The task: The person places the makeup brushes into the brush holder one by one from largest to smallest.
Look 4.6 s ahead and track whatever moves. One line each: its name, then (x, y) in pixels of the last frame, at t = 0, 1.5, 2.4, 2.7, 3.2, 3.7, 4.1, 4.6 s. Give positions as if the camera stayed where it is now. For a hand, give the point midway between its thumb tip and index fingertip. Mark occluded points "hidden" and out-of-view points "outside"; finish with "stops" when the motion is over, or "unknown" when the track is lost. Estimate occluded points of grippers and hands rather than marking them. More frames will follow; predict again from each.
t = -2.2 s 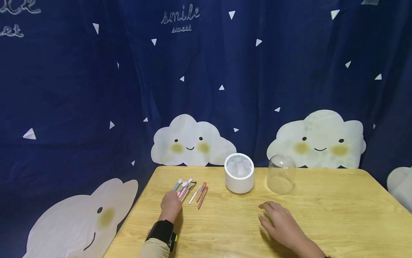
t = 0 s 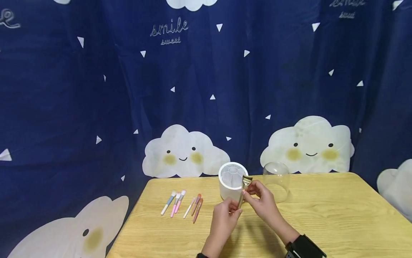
gold flat makeup brush: (244, 190) (249, 163) (238, 160) (235, 161) (235, 167) (234, 171) (235, 173) (233, 175)
left hand: (242, 208) (235, 197) (232, 189) stops
right hand: (245, 191) (251, 161) (240, 157) (237, 159) (236, 167) (237, 174) (237, 178) (237, 179)

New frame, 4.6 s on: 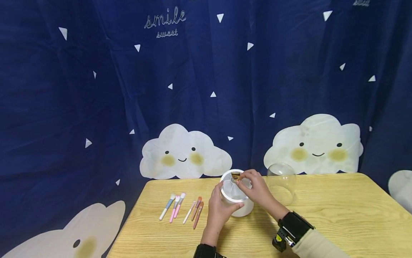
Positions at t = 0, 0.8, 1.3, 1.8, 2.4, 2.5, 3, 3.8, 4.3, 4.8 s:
left hand: (234, 192) (235, 192) (235, 192) (235, 192) (235, 193) (235, 192) (235, 192) (224, 190) (174, 196) (167, 211)
right hand: (239, 182) (240, 182) (247, 186) (253, 192) (251, 196) (251, 195) (250, 197) (249, 201) stops

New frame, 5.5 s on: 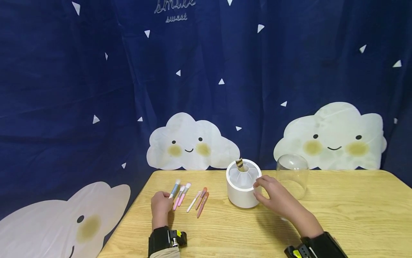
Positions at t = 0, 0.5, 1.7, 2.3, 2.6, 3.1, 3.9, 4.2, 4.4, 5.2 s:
blue and white makeup brush: (174, 191) (181, 174) (228, 162) (236, 164) (245, 166) (255, 173) (262, 172) (266, 170) stops
left hand: (172, 197) (181, 181) (228, 173) (236, 175) (244, 178) (254, 185) (246, 175) (235, 178) (236, 181) (237, 185)
right hand: (255, 190) (256, 189) (256, 189) (255, 185) (256, 173) (257, 172) (263, 170) (267, 168) stops

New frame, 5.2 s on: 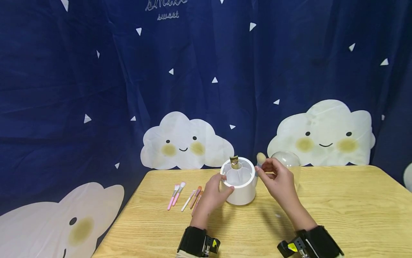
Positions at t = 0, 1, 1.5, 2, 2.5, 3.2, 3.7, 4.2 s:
blue and white makeup brush: (258, 168) (260, 166) (259, 166) (255, 169) (253, 171) (253, 170) (251, 171) (246, 171)
right hand: (260, 167) (262, 165) (263, 164) (258, 168) (256, 172) stops

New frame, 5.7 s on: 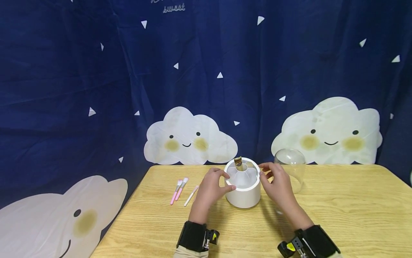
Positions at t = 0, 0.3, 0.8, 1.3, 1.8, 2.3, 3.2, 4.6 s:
pink makeup brush with pink-tipped bristles: (176, 192) (176, 192) (176, 192) (176, 192) (176, 192) (176, 191) (175, 188) (179, 176)
left hand: (233, 183) (236, 183) (237, 181) (237, 180) (226, 172) (191, 176) (175, 197) (180, 187)

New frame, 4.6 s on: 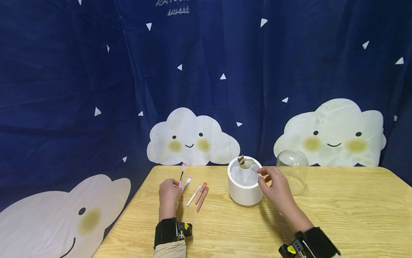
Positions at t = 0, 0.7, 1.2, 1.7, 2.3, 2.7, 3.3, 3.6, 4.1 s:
pink makeup brush with pink-tipped bristles: (182, 176) (185, 174) (186, 173) (189, 172) (191, 172) (191, 172) (195, 169) (198, 167) (200, 164)
left hand: (183, 187) (186, 185) (187, 185) (189, 184) (191, 183) (191, 184) (196, 181) (199, 180) (200, 176)

